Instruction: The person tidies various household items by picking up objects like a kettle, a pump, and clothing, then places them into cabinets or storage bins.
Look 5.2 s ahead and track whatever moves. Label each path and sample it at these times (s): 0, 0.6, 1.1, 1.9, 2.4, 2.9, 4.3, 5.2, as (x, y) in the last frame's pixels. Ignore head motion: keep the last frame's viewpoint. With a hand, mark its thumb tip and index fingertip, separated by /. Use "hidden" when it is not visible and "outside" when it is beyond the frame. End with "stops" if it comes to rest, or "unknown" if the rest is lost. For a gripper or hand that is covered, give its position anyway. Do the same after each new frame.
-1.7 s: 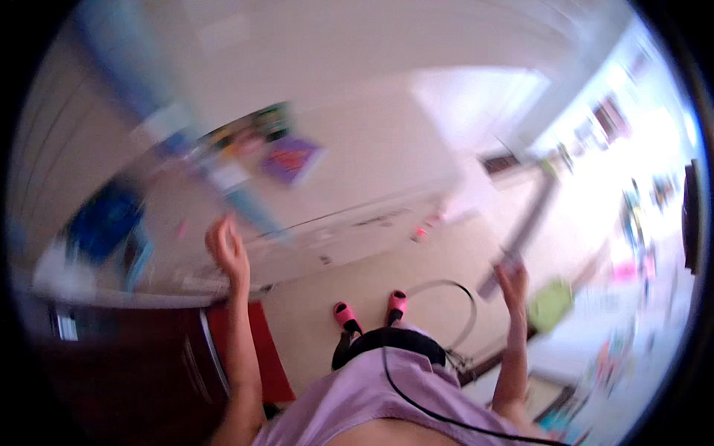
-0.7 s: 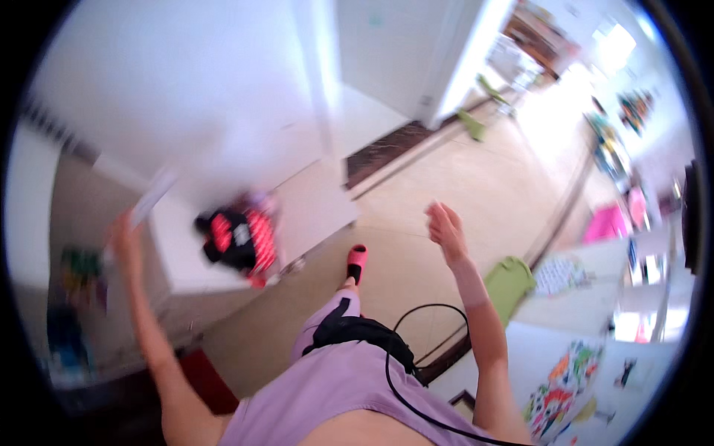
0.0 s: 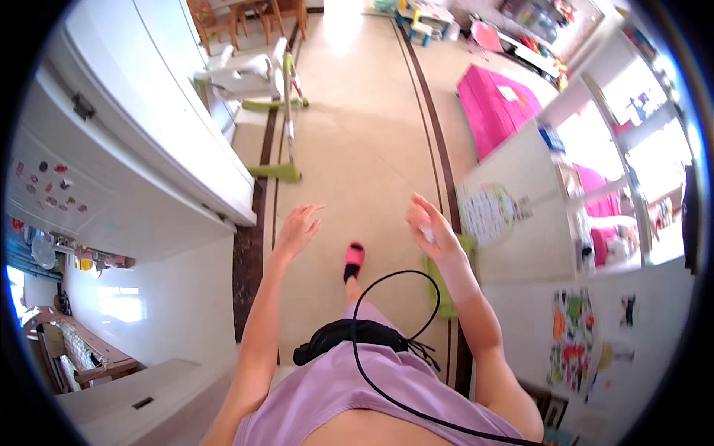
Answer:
crumpled white tissue: (427, 234) (385, 35) outside outside (149, 29) (113, 64) hidden hidden
left hand: (311, 230)/(315, 217) (271, 213)/(271, 213) (282, 51)/(279, 48) (211, 41)/(209, 43) (187, 74)/(188, 76) (108, 87)/(107, 89) (94, 78)/(94, 78) (89, 81)/(88, 82)
right hand: (423, 197)/(416, 200) (420, 33)/(420, 38) outside outside (149, 28)/(150, 30) (113, 64)/(112, 65) (101, 66)/(102, 67) (85, 78)/(85, 78)

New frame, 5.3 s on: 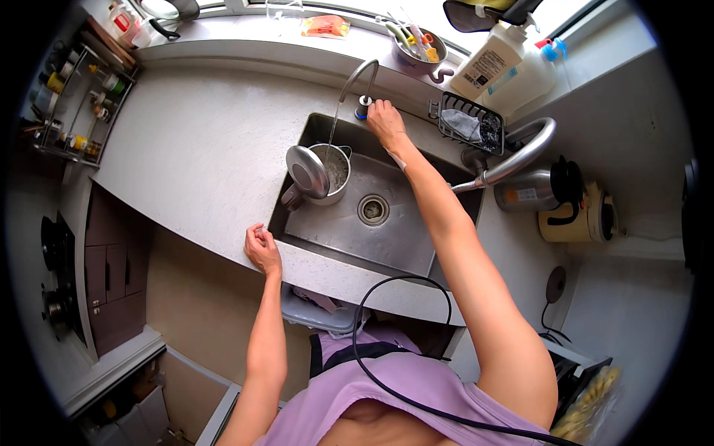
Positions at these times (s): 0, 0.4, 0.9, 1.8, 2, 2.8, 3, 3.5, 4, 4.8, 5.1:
white electric kettle with steel lid: (320, 174) (320, 174) (320, 174) (323, 173) (328, 173) (353, 172) (349, 176) (414, 218) (583, 307) (587, 290) (585, 287)
left hand: (266, 231)/(263, 228) (271, 233)/(267, 230) (272, 231)/(268, 229) (272, 232)/(268, 230) (276, 232)/(272, 232) (276, 236)/(271, 237) (277, 238)/(272, 238) (271, 224)/(267, 224) (241, 216)/(242, 209) (241, 286)/(240, 280) (264, 256)/(263, 247)
right hand: (374, 115)/(375, 113) (376, 116)/(379, 114) (384, 109)/(384, 99) (327, 200)/(321, 190) (300, 219)/(305, 200) (366, 194)/(371, 201) (366, 197)/(372, 205) (494, 288)/(472, 289) (591, 357)/(575, 358) (590, 306)/(582, 306) (590, 306)/(582, 307)

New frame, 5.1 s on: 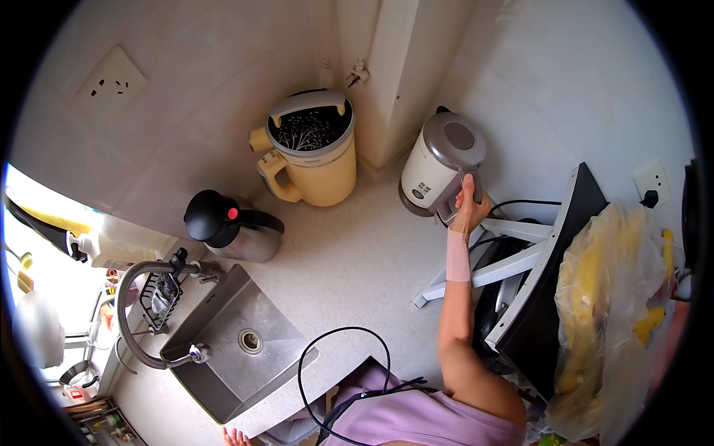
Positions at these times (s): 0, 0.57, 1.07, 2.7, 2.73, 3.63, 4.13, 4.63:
left hand: (226, 437)/(227, 430) (232, 443)/(234, 436) (234, 440)/(235, 431) outside outside outside outside outside
right hand: (469, 175)/(463, 189) (480, 184)/(468, 194) (503, 215)/(495, 201) outside outside outside outside outside

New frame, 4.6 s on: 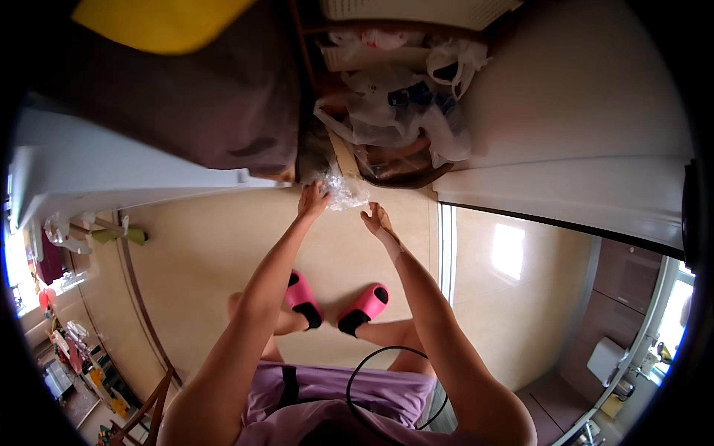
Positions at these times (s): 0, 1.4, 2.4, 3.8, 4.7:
clear plastic bag: (341, 191) (359, 240) (348, 238) (346, 251) (339, 248)
round gray-green pumpkin: hidden (369, 244) (365, 243) (389, 141) (385, 155)
left hand: (327, 191)/(322, 185) (326, 234)/(326, 210) (324, 226)/(326, 203) (322, 216)/(325, 201) (313, 210)/(317, 193)
right hand: (354, 217)/(366, 206) (412, 258)/(410, 235) (355, 243)/(352, 241) (410, 160)/(411, 134) (410, 173)/(409, 153)

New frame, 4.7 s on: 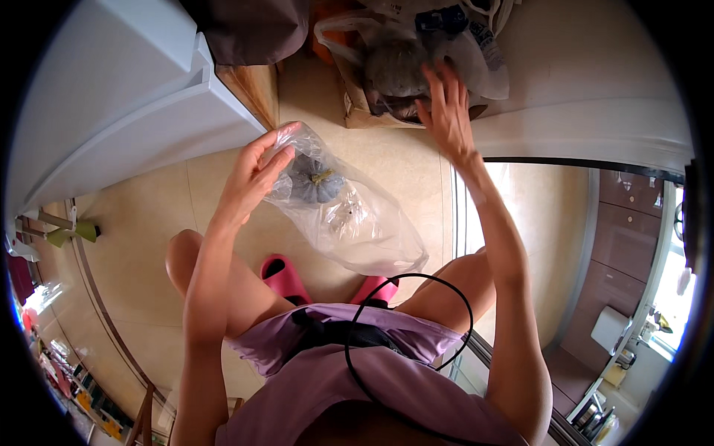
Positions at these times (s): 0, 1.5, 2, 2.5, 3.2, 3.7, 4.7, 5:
clear plastic bag: (340, 210) (319, 207) (318, 205) (334, 206) (337, 216) (343, 219) (341, 217) (334, 226)
ribbed gray pumpkin with long stem: (312, 180) (299, 179) (307, 184) (316, 189) (452, 128) (471, 69) (470, 83) (465, 87)
left hand: (293, 152)/(297, 129) (297, 167)/(298, 140) (287, 166)/(288, 143) (293, 156)/(298, 129) (297, 153)/(300, 126) (299, 159)/(303, 131) (302, 153)/(305, 133) (296, 156)/(299, 136)
right hand: (422, 104)/(425, 74) (296, 184)/(306, 170) unknown

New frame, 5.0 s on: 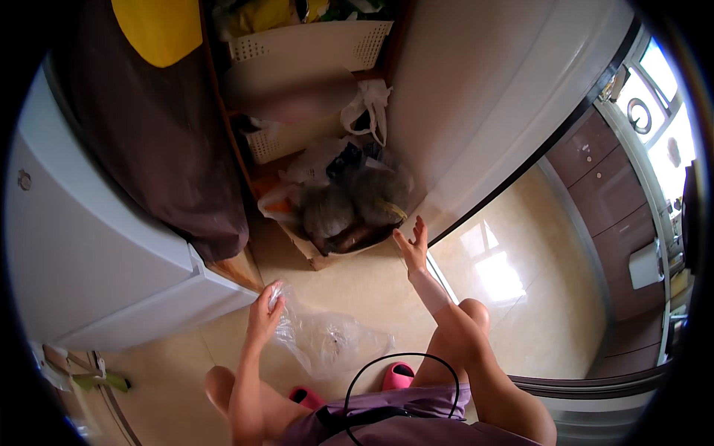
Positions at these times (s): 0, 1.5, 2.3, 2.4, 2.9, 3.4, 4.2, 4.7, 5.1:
clear plastic bag: (328, 339) (305, 325) (309, 310) (318, 304) (327, 310) (332, 313) (327, 314) (329, 315) (327, 308)
left hand: (281, 296)/(279, 281) (269, 302)/(260, 300) (263, 304)/(267, 273) (276, 303)/(272, 271) (274, 300)/(276, 305) (282, 304)/(286, 306) (277, 318)/(269, 308) (299, 323)/(297, 313) (303, 318)/(304, 283)
right hand: (396, 230)/(418, 217) (334, 332)/(326, 325) (356, 303)/(358, 285) (373, 316)/(379, 300) (386, 289)/(387, 298) (410, 253)/(419, 244) (385, 203)/(396, 187) (377, 202)/(396, 184) (423, 211)/(406, 204)

